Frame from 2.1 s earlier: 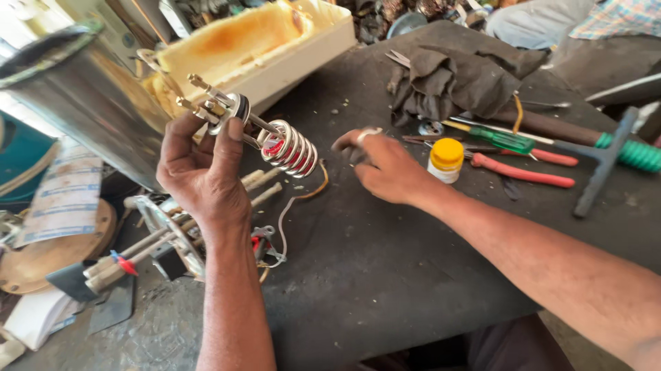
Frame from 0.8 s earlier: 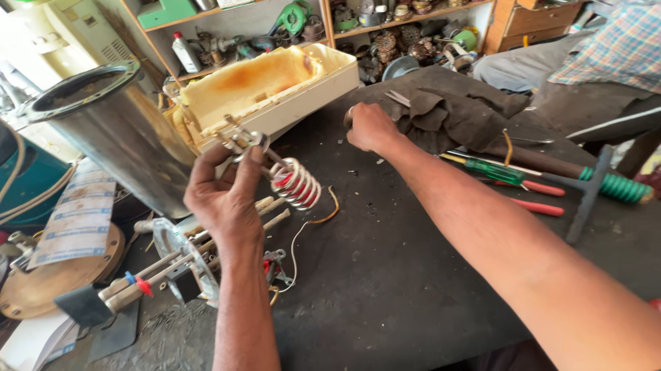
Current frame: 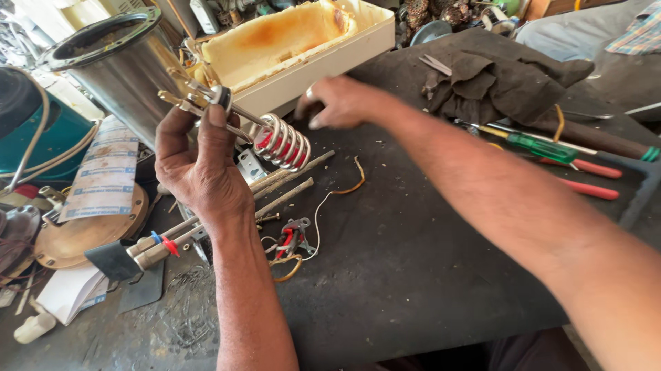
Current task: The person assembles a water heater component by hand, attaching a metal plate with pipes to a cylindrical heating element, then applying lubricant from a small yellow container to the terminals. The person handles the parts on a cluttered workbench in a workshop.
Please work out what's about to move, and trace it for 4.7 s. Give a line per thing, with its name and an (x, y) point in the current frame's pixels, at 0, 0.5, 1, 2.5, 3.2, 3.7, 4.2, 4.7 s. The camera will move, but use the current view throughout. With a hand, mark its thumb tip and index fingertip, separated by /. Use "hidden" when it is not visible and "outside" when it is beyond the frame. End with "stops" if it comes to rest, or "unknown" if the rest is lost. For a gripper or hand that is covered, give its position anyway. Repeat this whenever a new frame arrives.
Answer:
coiled metal heating element: (258, 131) (344, 160) (348, 165) (352, 187) (353, 188) (353, 183) (355, 182) (350, 189)
small round metal disc with holes: (215, 105) (328, 123) (334, 129) (335, 161) (337, 161) (333, 151) (337, 149) (337, 156)
black rubber gasket ring: (224, 104) hidden hidden (344, 167) (346, 167) (341, 156) (344, 155) hidden
curled red label card: (280, 144) (349, 177) (350, 180) (356, 199) (357, 200) (357, 196) (359, 196) (355, 204)
left hand: (217, 113)/(197, 104) (330, 128)/(316, 115) (342, 136)/(326, 121) (330, 180)/(323, 146) (331, 181)/(325, 142) (332, 166)/(326, 138) (337, 163)/(329, 137) (340, 170)/(330, 141)
right hand: (315, 127)/(302, 114) (400, 116)/(383, 115) (382, 90)/(368, 82) (374, 142)/(354, 138) (374, 128)/(356, 103) (333, 161)/(334, 138) (381, 141)/(363, 116) (349, 187)/(339, 139)

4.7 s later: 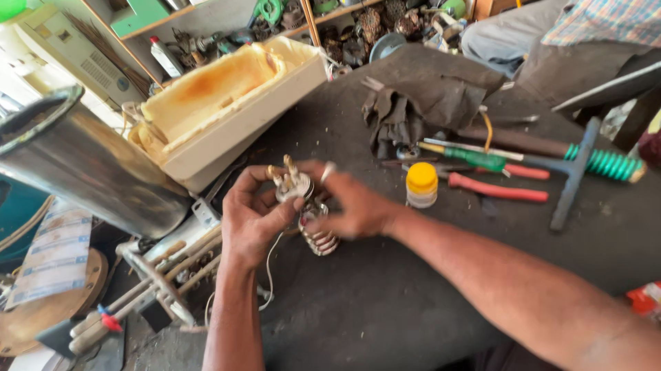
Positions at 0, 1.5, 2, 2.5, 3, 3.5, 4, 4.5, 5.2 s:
small round metal disc with holes: (293, 189) (305, 192) (306, 197) (304, 203) (302, 207) (300, 199) (294, 194) stops
black rubber gasket ring: hidden (314, 196) (314, 202) (312, 209) (309, 211) (309, 204) (300, 200) (292, 199) (296, 203)
left hand: (298, 202)/(285, 175) (312, 205)/(291, 175) (299, 195)/(293, 181) (298, 201)/(293, 182) (292, 203)/(294, 185) (302, 192)/(295, 178) (291, 185)/(274, 173) (282, 186)/(269, 171) (283, 179)/(268, 171)
right hand: (309, 218)/(293, 172) (312, 218)/(299, 188) (306, 226)/(294, 184) (303, 231)/(285, 187) (303, 232)/(285, 191) (306, 225)/(289, 191) (300, 218)/(289, 204) (293, 222)/(284, 209) (300, 221)/(288, 209)

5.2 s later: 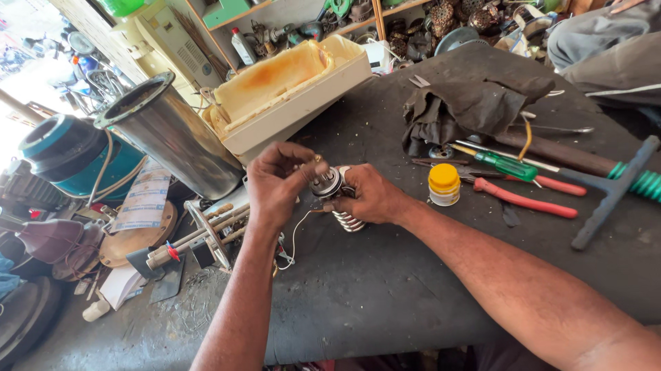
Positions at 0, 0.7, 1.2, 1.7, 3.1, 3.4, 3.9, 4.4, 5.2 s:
left hand: (320, 164)/(308, 155) (280, 215)/(291, 209) (282, 222)/(288, 219) (278, 220)/(292, 216) (277, 223)/(288, 218) (227, 255)/(237, 249) (276, 220)/(289, 217) (284, 222)/(292, 220) (284, 222)/(292, 220)

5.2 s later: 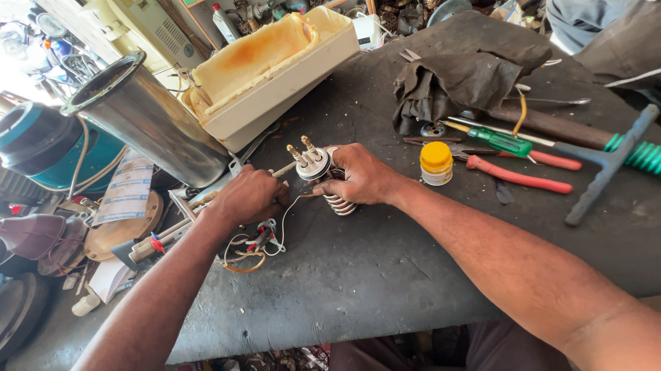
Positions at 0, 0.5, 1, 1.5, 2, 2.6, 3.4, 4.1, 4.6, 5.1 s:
coiled metal heating element: (329, 185) (330, 187) (338, 176) (337, 177) (333, 181) (324, 184) (333, 171) (337, 180) (336, 186) (330, 185)
metal plate with pipes and wiring: (188, 217) (188, 217) (188, 217) (188, 217) (188, 217) (199, 223) (202, 174) (247, 187) stops
small round metal disc with holes: (313, 164) (315, 163) (322, 154) (322, 151) (316, 158) (309, 155) (323, 137) (323, 155) (320, 170) (315, 167)
black rubber gasket ring: (317, 171) (319, 170) (328, 158) (326, 157) (321, 163) (311, 163) (323, 145) (324, 163) (323, 175) (317, 173)
curled red label card: (341, 204) (342, 204) (349, 194) (346, 196) (344, 198) (333, 201) (340, 189) (347, 196) (348, 201) (343, 202)
left hand: (277, 208)/(284, 206) (270, 205)/(286, 194) (231, 324)/(260, 297) (307, 325)/(336, 281) (177, 278)/(168, 269) (142, 231)/(148, 226) (137, 178)/(156, 173) (200, 189)/(209, 187) (303, 190)/(257, 126) (315, 187)/(323, 129)
right hand: (318, 192)/(309, 175) (320, 191)/(310, 175) (330, 180)/(321, 168) (327, 179)/(320, 166) (323, 183)/(315, 167) (309, 184)/(311, 179) (318, 167)/(322, 169) (317, 183)/(315, 176) (318, 196)/(308, 186) (310, 198)/(306, 188)

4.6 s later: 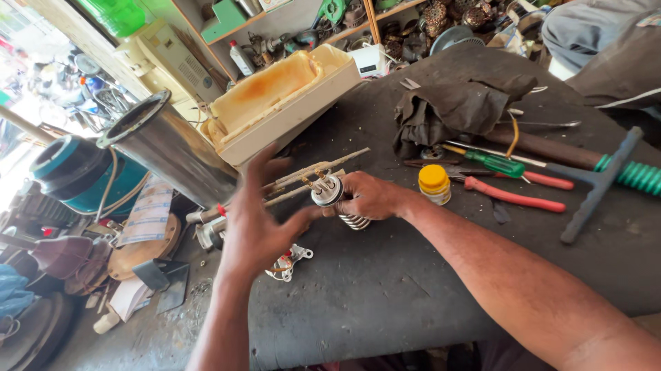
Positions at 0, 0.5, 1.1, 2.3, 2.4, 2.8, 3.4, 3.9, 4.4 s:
coiled metal heating element: (343, 206) (336, 205) (338, 205) (349, 202) (351, 203) (347, 208) (352, 203) (362, 201) (364, 205)
small round metal disc with holes: (326, 191) (321, 188) (322, 186) (227, 249) (230, 266) stops
black rubber gasket ring: (330, 196) (327, 193) (327, 193) (334, 185) (335, 186) (333, 192) (336, 183) (342, 181) (345, 186)
left hand: (311, 210)/(267, 151) (322, 207)/(329, 152) (323, 209)/(327, 151) (228, 265)/(227, 234) (235, 278)/(232, 254) (280, 256)/(260, 238) (362, 181)/(340, 162) (375, 175)/(360, 169) (379, 192)/(369, 181)
right hand: (326, 215)/(316, 206) (318, 217)/(314, 208) (319, 217)/(316, 211) (332, 209)/(334, 204) (333, 210)/(332, 205) (331, 218)/(328, 210) (358, 204)/(348, 199) (368, 202)/(353, 192) (367, 194)/(348, 130)

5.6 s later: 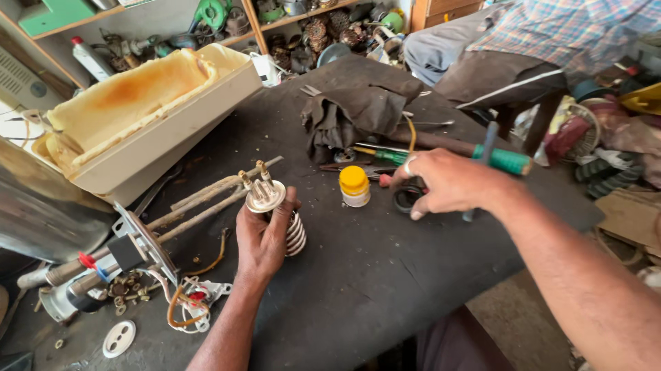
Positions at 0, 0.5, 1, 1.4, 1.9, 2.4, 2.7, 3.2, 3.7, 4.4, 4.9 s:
coiled metal heating element: (281, 216) (281, 212) (310, 227) (310, 230) (312, 225) (313, 236) (305, 232) (271, 211) (260, 208) (272, 210) (295, 218)
small jar with yellow lid: (354, 185) (355, 186) (336, 204) (337, 209) (328, 205) (337, 203) (333, 205) (367, 181) stops
curled red label card: (293, 236) (297, 226) (317, 261) (318, 266) (324, 258) (326, 267) (315, 266) (290, 226) (286, 223) (346, 155) (343, 174)
left hand: (291, 193)/(291, 203) (296, 190)/(298, 181) (355, 227)/(332, 208) (354, 235)/(336, 212) (346, 221)/(332, 204) (351, 236)/(346, 208) (344, 235)/(341, 201) (257, 164)/(272, 188) (221, 173)/(256, 186) (266, 171)/(280, 186) (310, 193)/(304, 199)
right hand: (407, 215)/(386, 175) (354, 199)/(343, 162) (334, 213)/(339, 181) (340, 221)/(336, 182) (317, 180)/(334, 172) (324, 209)/(334, 187) (337, 222)/(313, 190) (362, 188)/(351, 157) (305, 239)/(308, 229) (369, 141)/(366, 125) (363, 161)/(349, 152)

